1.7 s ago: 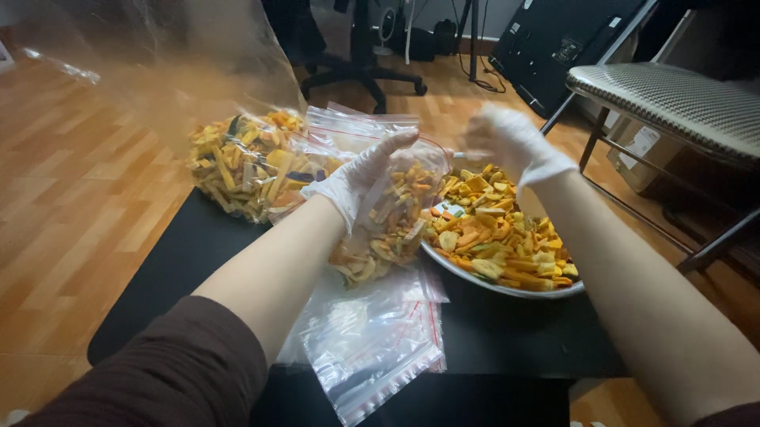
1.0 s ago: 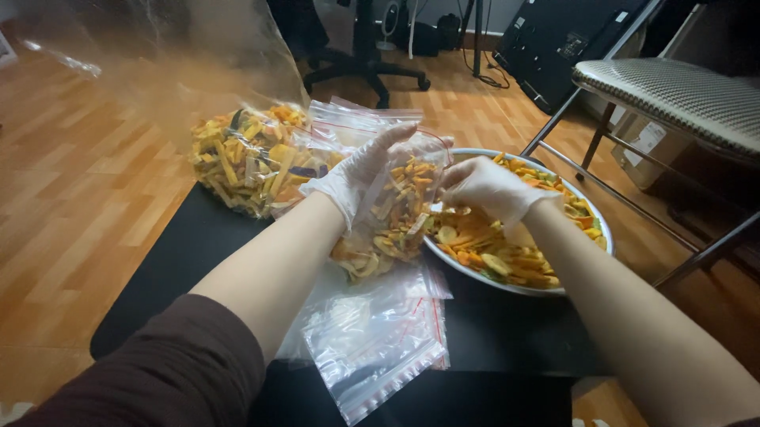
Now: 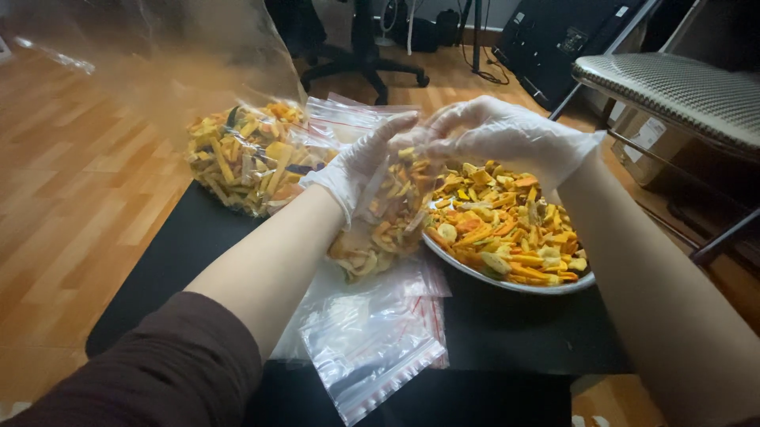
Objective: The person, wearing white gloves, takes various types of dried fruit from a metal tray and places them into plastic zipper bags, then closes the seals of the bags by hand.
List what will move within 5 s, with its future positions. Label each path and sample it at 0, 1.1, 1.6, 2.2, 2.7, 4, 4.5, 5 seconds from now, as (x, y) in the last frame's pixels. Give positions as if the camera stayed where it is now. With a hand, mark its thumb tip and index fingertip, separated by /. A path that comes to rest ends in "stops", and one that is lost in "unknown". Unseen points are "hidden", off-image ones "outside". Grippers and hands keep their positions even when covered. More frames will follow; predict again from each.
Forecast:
clear zipper bag partly filled with dried fruit: (397, 192) (395, 157) (394, 164) (396, 165) (398, 162) (390, 166) stops
broad yellow and orange dried fruit slices: hidden hidden (469, 227) (478, 119) (442, 116) (390, 158) stops
handful of mixed dried fruit: hidden hidden hidden hidden hidden hidden (438, 222) (479, 112)
left hand: (417, 115)/(458, 130) (379, 149)/(382, 147) (377, 148)/(381, 151) (376, 152)/(392, 154) (381, 152)/(381, 139) (375, 150)/(395, 154) (378, 152)/(396, 166) (375, 149)/(395, 162)
right hand: (430, 149)/(425, 146) (466, 184)/(467, 177) (466, 234)/(464, 218) (487, 112)/(487, 110) (455, 98)/(472, 91) (433, 191)/(453, 167) (436, 243)/(416, 221) (470, 116)/(462, 103)

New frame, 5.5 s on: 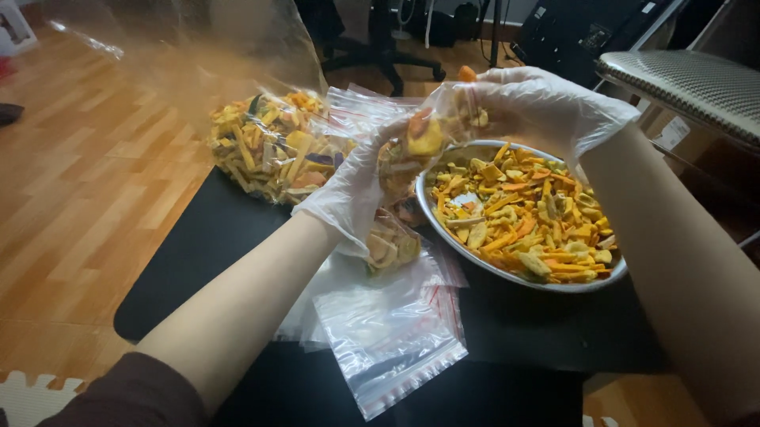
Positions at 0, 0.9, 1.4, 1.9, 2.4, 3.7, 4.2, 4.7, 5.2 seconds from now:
clear zipper bag partly filled with dried fruit: (425, 142) (439, 156) (445, 159) (421, 163) (428, 164) (436, 163) stops
broad yellow and orange dried fruit slices: (424, 134) (442, 157) (451, 162) (440, 170) (429, 177) (436, 178) stops
small bunch of orange dried fruit pieces: hidden hidden hidden hidden hidden (485, 98) (482, 121) (465, 97) (448, 85)
round yellow dried fruit chip: hidden hidden hidden hidden hidden (505, 86) (471, 100) (414, 311) (414, 311)
left hand: (411, 119)/(435, 114) (426, 125)/(443, 143) (455, 152)/(458, 137) (446, 168)/(424, 134) (451, 196)/(432, 129) (451, 206)/(441, 137) stops
right hand: (467, 91)/(466, 93) (475, 105)/(470, 110) (473, 96)/(465, 93) (447, 201)/(465, 164) (471, 192)/(459, 178) (478, 102)/(483, 80) (460, 122)/(448, 111) (444, 95)/(434, 70) (426, 108)/(421, 68)

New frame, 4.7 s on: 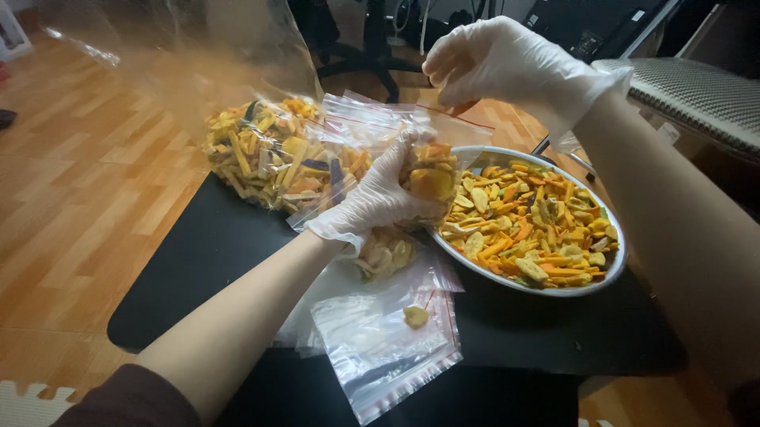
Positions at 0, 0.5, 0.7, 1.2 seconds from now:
small bunch of orange dried fruit pieces: (458, 103) (441, 91) (443, 108) (449, 150)
right hand: (437, 101)/(428, 76) (420, 113)/(414, 74) (431, 112)/(425, 81) (455, 88)/(453, 106)

